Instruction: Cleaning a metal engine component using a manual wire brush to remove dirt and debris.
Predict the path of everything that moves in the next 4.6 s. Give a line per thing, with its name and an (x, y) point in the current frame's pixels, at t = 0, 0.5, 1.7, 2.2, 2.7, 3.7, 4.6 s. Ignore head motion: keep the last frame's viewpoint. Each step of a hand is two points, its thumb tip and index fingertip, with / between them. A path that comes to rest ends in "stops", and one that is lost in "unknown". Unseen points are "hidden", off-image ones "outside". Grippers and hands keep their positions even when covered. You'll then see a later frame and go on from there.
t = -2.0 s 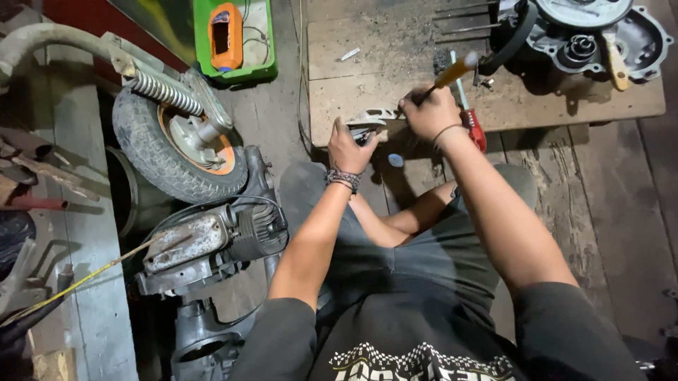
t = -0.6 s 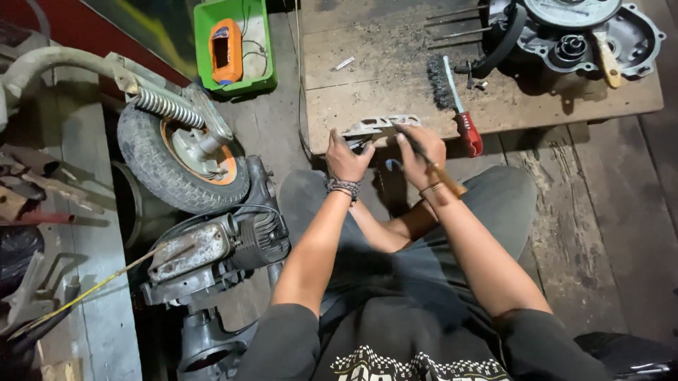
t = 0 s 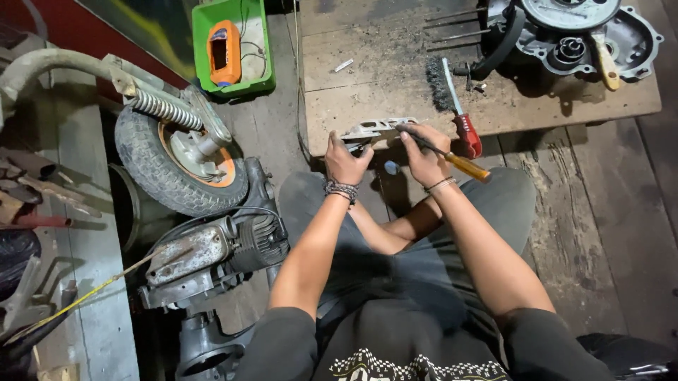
orange-handled screwdriver: (445, 156) (429, 182) (464, 89) (426, 168) (453, 87) (442, 85) (437, 122)
right hand: (402, 134)/(399, 130) (397, 143)/(391, 135) (410, 112)/(410, 112) (397, 131)/(400, 130) (408, 111)/(409, 108) (400, 111)/(402, 109) (399, 124)/(398, 120)

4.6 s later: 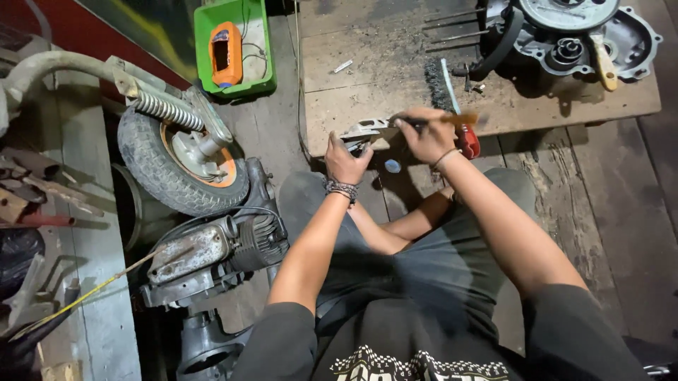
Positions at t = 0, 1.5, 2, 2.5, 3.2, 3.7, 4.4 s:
orange-handled screwdriver: (439, 121) (454, 135) (411, 168) (455, 140) (448, 146) (431, 161) (443, 142)

